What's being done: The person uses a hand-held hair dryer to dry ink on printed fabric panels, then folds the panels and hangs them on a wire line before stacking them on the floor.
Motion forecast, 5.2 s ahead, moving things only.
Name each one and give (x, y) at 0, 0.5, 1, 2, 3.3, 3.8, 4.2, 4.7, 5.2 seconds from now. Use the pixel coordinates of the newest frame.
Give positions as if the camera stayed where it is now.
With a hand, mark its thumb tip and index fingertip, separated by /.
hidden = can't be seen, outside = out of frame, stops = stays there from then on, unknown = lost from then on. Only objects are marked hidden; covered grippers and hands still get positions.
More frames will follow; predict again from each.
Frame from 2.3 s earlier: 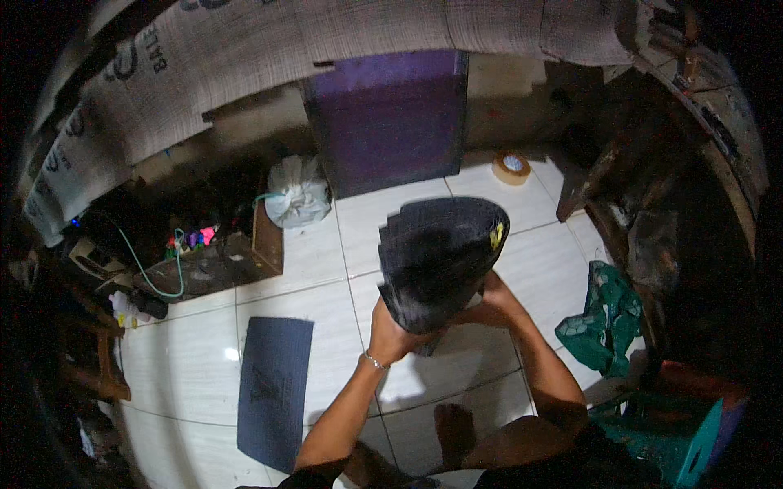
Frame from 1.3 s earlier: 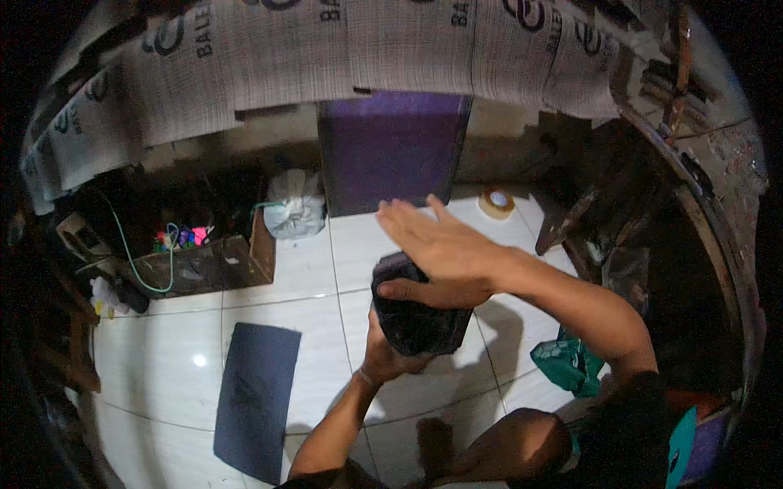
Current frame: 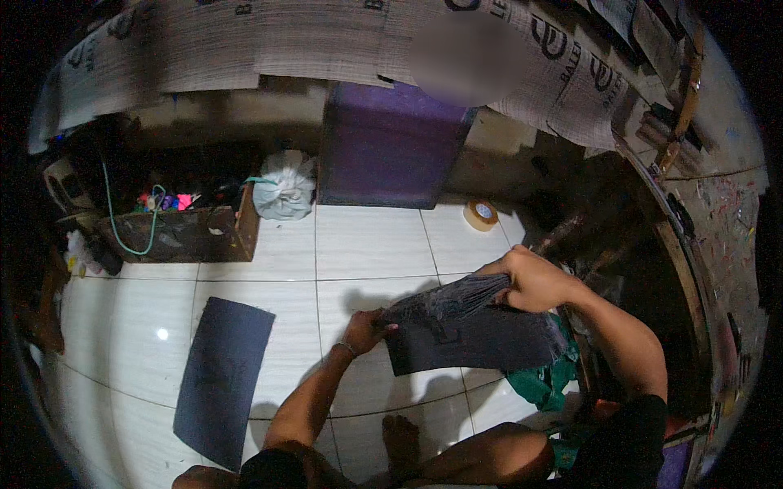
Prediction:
dark grey fabric panel stack: (471, 328) (412, 298) (397, 316) (349, 369) (333, 377) (212, 380) (224, 379) stops
left hand: (392, 330)/(386, 316) (331, 306)/(328, 294) (324, 309)/(323, 305) (300, 367)/(283, 341) (275, 395)/(263, 395) (193, 436)/(195, 438) (199, 438)/(199, 437) (195, 435)/(195, 439) (198, 433)/(200, 445)
right hand: (508, 293)/(480, 282) (461, 306)/(464, 298) (445, 324)/(451, 313) (416, 352)/(416, 336) (400, 340)/(400, 330) (233, 311)/(233, 303) (244, 316)/(240, 309) (238, 313)/(238, 296) (237, 321)/(253, 301)

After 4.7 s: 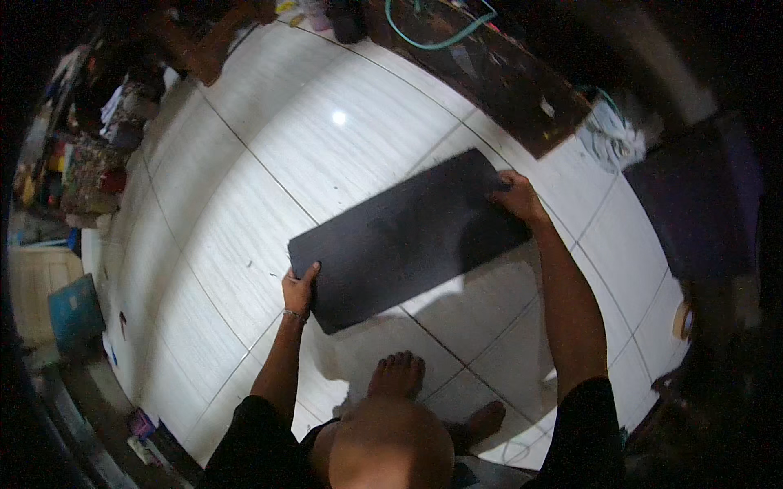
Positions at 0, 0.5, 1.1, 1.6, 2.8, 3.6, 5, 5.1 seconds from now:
dark grey fabric panel stack: (410, 238) (418, 242) (422, 239) (415, 234) (528, 214) (589, 263) hidden hidden
blue-grey logo fabric panel stack: hidden hidden hidden hidden (511, 206) (586, 265) hidden hidden
left hand: (316, 264)/(309, 263) (321, 263)/(309, 270) (311, 267)/(317, 270) (321, 270)/(322, 271) (379, 228)/(377, 217) (546, 207)/(522, 201) (140, 455)/(139, 379) (84, 413)/(99, 337)
right hand: (486, 197)/(496, 178) (476, 202)/(502, 194) (470, 193)/(493, 194) (475, 200)/(489, 195) (554, 293)/(564, 287) (635, 303)/(637, 305) (677, 446)/(673, 420) unknown

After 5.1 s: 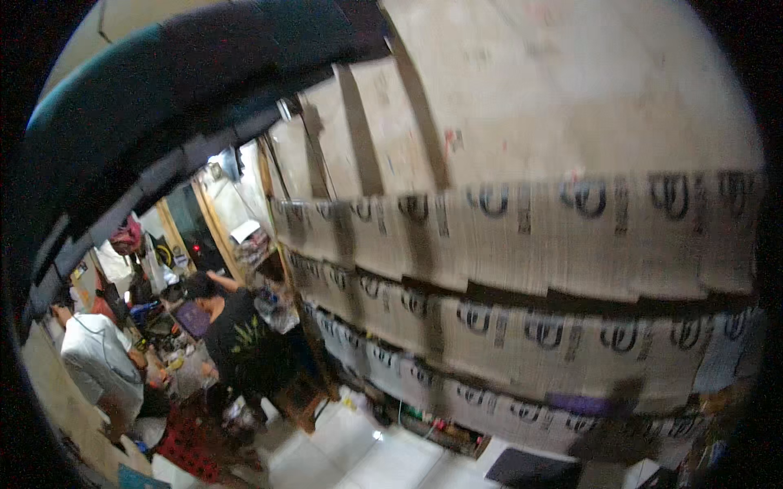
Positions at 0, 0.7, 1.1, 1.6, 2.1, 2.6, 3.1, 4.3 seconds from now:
teal and dark fabric panel bunch: (171, 104) (171, 104) (171, 104) (128, 185) (132, 187) (209, 142) (207, 144) hidden
left hand: outside outside outside outside outside (334, 478)/(338, 481) (336, 456)/(340, 461) outside
right hand: outside (353, 168)/(346, 168) (138, 44)/(141, 32) (141, 55)/(134, 60) (147, 54)/(135, 57) outside/(381, 1) (389, 8)/(392, 18) unknown

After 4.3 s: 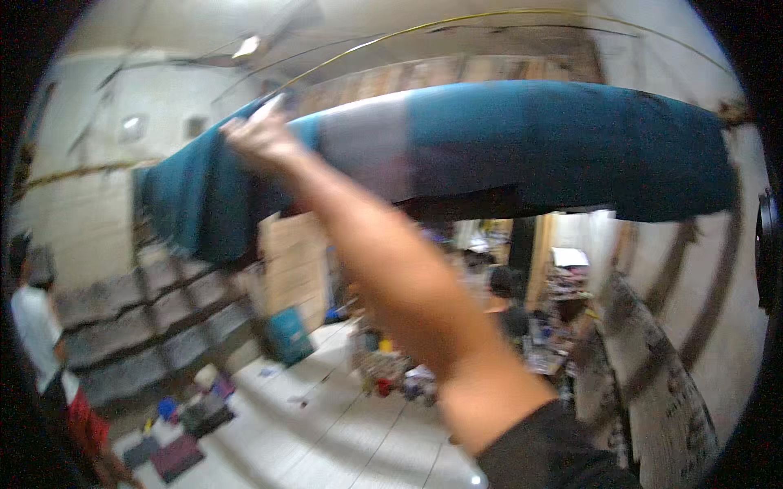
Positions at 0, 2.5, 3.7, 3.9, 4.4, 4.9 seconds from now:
teal and dark fabric panel bunch: (208, 196) (152, 219) (131, 199) (132, 194) stops
teal and grey fabric panel bunch: (514, 147) (220, 204) (158, 189) stops
left hand: outside (177, 167)/(155, 158) (140, 178)/(126, 174) (139, 176)/(126, 173) (130, 181)/(123, 175) (128, 184)/(126, 182)
right hand: (234, 135)/(285, 104) (217, 162)/(228, 156) (157, 173)/(170, 165) (154, 173)/(165, 164) (158, 175)/(168, 167) (155, 179)/(159, 177)

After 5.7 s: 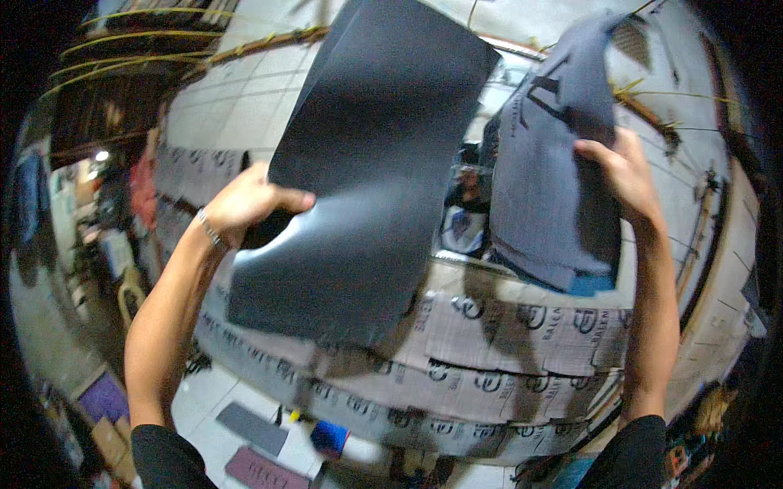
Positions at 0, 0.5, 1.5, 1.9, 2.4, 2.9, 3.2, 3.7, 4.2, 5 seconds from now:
teal and dark fabric panel bunch: (361, 177) outside outside hidden hidden hidden hidden hidden hidden hidden
teal and grey fabric panel bunch: (557, 171) outside outside hidden hidden hidden hidden hidden hidden hidden
left hand: (314, 203)/(315, 190) outside unknown
right hand: (582, 144)/(584, 143) (421, 463)/(416, 459) outside unknown

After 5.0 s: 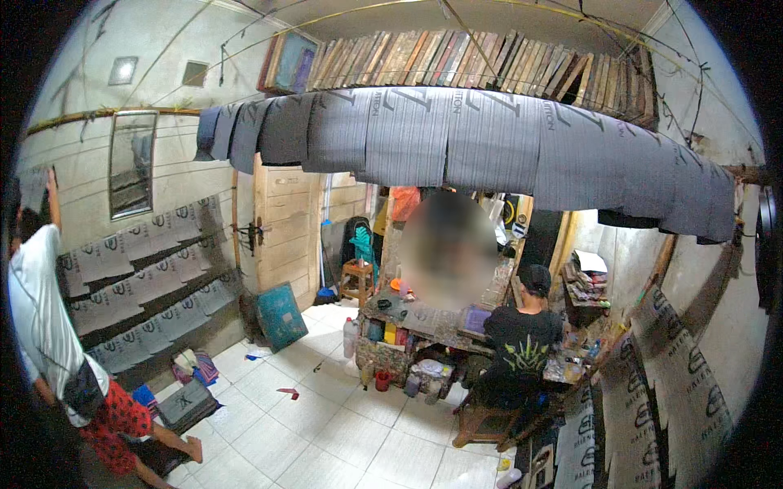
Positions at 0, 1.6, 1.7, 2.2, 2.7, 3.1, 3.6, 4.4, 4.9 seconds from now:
grey striped fabric panel bunch: (471, 144) hidden (436, 134) (274, 134) (203, 140) (177, 139) (167, 135) (158, 134) (157, 138)
left hand: outside (396, 485)/(396, 488) (382, 473)/(382, 476) (278, 453)/(281, 454) (213, 411)/(217, 416) (171, 370)/(174, 374) (155, 348)/(156, 351) (146, 348)/(147, 353) (168, 365)/(171, 369)

